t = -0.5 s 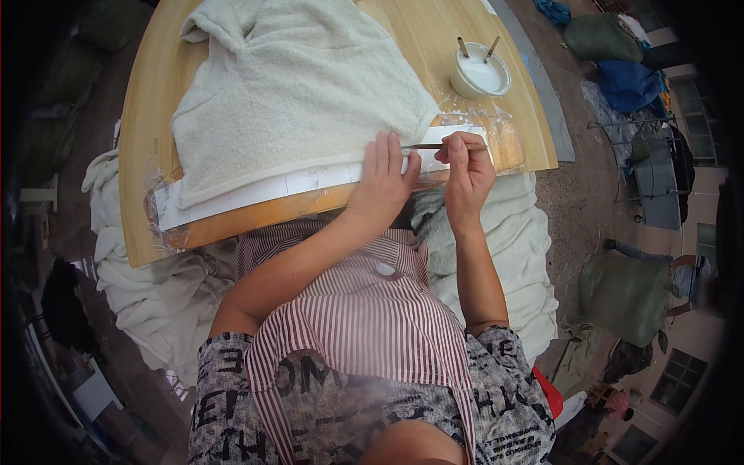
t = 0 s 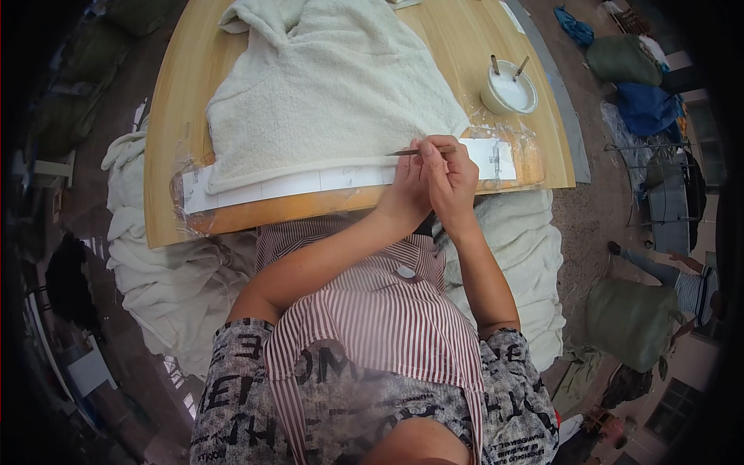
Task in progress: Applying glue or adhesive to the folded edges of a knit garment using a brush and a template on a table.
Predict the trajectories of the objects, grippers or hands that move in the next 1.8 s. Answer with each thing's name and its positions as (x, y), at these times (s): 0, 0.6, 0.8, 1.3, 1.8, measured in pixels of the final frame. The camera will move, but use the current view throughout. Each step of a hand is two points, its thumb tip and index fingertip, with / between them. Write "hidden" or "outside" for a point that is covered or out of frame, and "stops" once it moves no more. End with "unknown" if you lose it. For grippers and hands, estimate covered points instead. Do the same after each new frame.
thin dark glue brush: (424, 151) (347, 142) (304, 159) (383, 117) (525, 93)
cream knit garment: (331, 91) (331, 91) (331, 91) (331, 91) (336, 62)
left hand: (437, 195)/(440, 164) (439, 179)/(439, 156) (439, 182)/(443, 159) (442, 178)/(442, 151) (281, 63)/(277, 56)
right hand: (420, 151)/(418, 146) (344, 142)/(341, 140) (305, 153)/(302, 151) (395, 123)/(386, 114) (517, 96)/(525, 92)

